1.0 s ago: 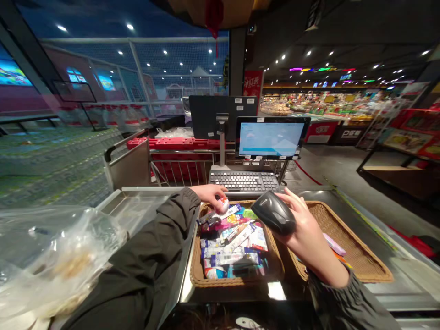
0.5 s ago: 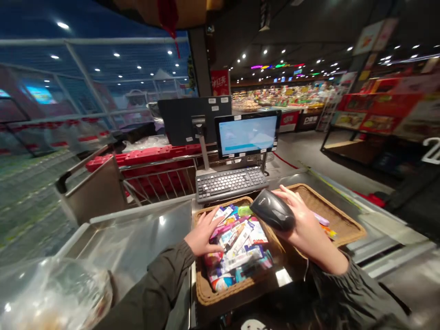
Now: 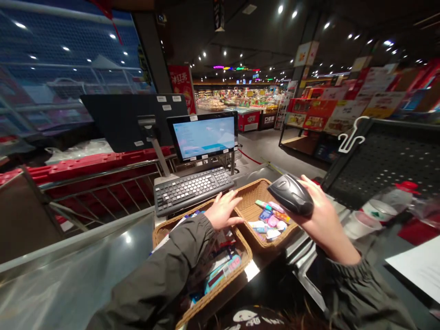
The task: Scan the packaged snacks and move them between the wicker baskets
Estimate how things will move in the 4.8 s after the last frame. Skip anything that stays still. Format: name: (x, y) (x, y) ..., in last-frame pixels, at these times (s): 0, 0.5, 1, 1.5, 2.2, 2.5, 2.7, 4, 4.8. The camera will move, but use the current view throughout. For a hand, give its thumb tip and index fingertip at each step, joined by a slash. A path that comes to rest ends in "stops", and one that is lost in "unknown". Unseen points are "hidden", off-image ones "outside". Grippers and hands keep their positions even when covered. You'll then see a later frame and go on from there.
black handheld barcode scanner: (291, 195) (298, 184) (298, 178) (301, 175) (293, 176) (284, 178) (275, 182) (264, 186) (240, 204)
light blue candy tube with green cap: hidden (268, 215) hidden hidden (252, 177) (242, 171) (234, 172) (220, 168) (204, 216)
left hand: (245, 223)/(243, 200) (264, 216)/(263, 209) unknown
right hand: (286, 208)/(288, 191) (295, 192)/(294, 179) (296, 184)/(295, 171) (297, 183)/(298, 170) (288, 185)/(290, 171) (281, 188)/(281, 174) (273, 191)/(272, 177) (263, 195)/(260, 183) (241, 214)/(236, 203)

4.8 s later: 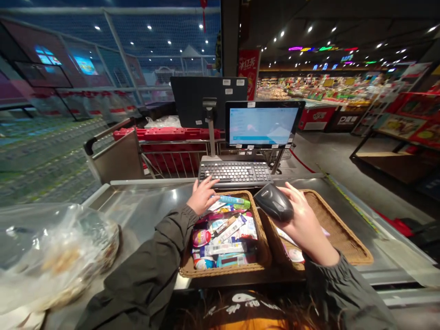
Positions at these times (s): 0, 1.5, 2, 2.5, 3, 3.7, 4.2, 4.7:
black handheld barcode scanner: (274, 203) (352, 205) (349, 198) (366, 200) (343, 195) (298, 198) (287, 203) (266, 210)
light blue candy tube with green cap: (233, 200) (240, 209) stops
white and blue snack stick packet: (286, 236) hidden hidden (307, 211) (297, 154) (258, 153) (243, 173) (230, 221)
right hand: (272, 213)/(270, 200) (345, 213)/(349, 195) (344, 205)/(347, 190) (360, 206)/(362, 194) (334, 206)/(339, 186) (295, 208)/(293, 188) (285, 214)/(283, 197) (266, 222)/(263, 204)

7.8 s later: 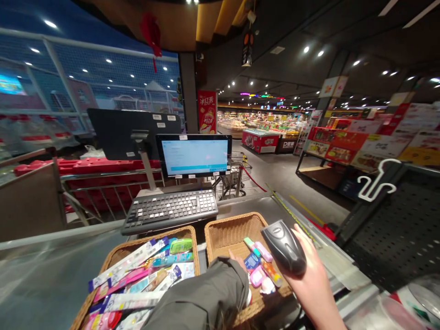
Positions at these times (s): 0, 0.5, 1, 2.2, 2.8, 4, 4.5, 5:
black handheld barcode scanner: (284, 247) (286, 262) (281, 257) (214, 238) (196, 248) (256, 239) (261, 229) (262, 225)
white and blue snack stick packet: hidden hidden (251, 245) (186, 190) (163, 233) (142, 264) stops
small pink candy bottle: (228, 300) (228, 300) (228, 300) (228, 300) (228, 300) (228, 300) (228, 300) (235, 288)
right hand: (278, 255)/(283, 234) (279, 269)/(282, 244) (276, 268)/(279, 249) (211, 250)/(211, 234) (194, 265)/(192, 245) (252, 253)/(255, 235) (258, 240)/(258, 225) (259, 235)/(261, 217)

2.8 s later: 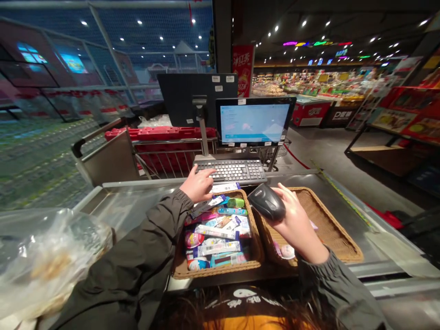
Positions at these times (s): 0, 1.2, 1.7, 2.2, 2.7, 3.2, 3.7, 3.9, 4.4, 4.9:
black handheld barcode scanner: (267, 202) (324, 205) (326, 198) (329, 194) (328, 194) (299, 201) (280, 207) (276, 209) (268, 213) (262, 215)
white and blue snack stick packet: (225, 188) (207, 208) stops
small pink candy bottle: (278, 248) (278, 248) (278, 248) (283, 240) (278, 180) (254, 164) (238, 163) (233, 164) (223, 168) (219, 178)
left hand: (210, 193)/(209, 191) (272, 234)/(281, 230) unknown
right hand: (266, 213)/(263, 199) (319, 215)/(322, 201) (322, 206)/(323, 193) (324, 202)/(328, 187) (322, 203)/(327, 187) (298, 211)/(295, 193) (281, 218)/(274, 197) (277, 219)/(271, 198) (268, 224)/(260, 204) (260, 227)/(256, 208)

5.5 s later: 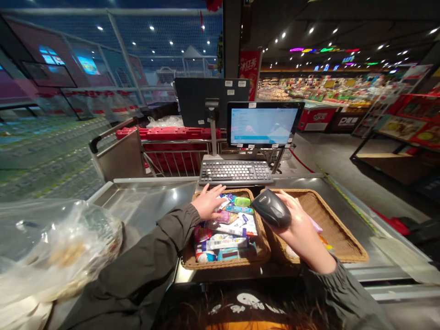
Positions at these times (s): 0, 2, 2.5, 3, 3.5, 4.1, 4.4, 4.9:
black handheld barcode scanner: (271, 209) (333, 193) (338, 193) (344, 193) (333, 188) (294, 194) (285, 199) (275, 206)
round white and pink wrapped candy: (292, 252) hidden hidden (299, 204) (275, 151) (248, 155) (240, 156) (228, 184)
right hand: (270, 219)/(267, 205) (327, 199)/(333, 186) (333, 199)/(336, 187) (337, 200)/(343, 186) (325, 196)/(328, 182) (292, 206)/(289, 189) (284, 210)/(281, 191) (272, 216)/(271, 199)

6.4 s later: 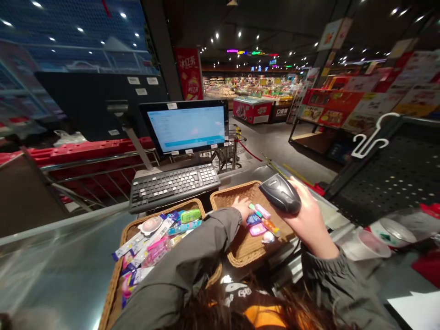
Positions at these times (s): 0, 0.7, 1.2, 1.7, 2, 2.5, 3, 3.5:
black handheld barcode scanner: (280, 194) (277, 185) (271, 186) (249, 194) (232, 203) (213, 214) (207, 217) (202, 225)
dark blue gum pack: (254, 219) (256, 214) (246, 193) (210, 168) (192, 166) (172, 170) (165, 173) (153, 202)
left hand: (249, 225)/(252, 213) (253, 216)/(254, 210) (238, 197)/(239, 193) (200, 172)/(200, 170) (182, 171)/(183, 169) (165, 176)/(166, 172) (159, 178)/(160, 175) (150, 206)/(148, 204)
right hand: (273, 204)/(277, 187) (275, 191)/(276, 177) (270, 194)/(270, 179) (247, 204)/(244, 191) (229, 215)/(227, 195) (211, 226)/(208, 201) (203, 231)/(202, 208) (199, 242)/(196, 218)

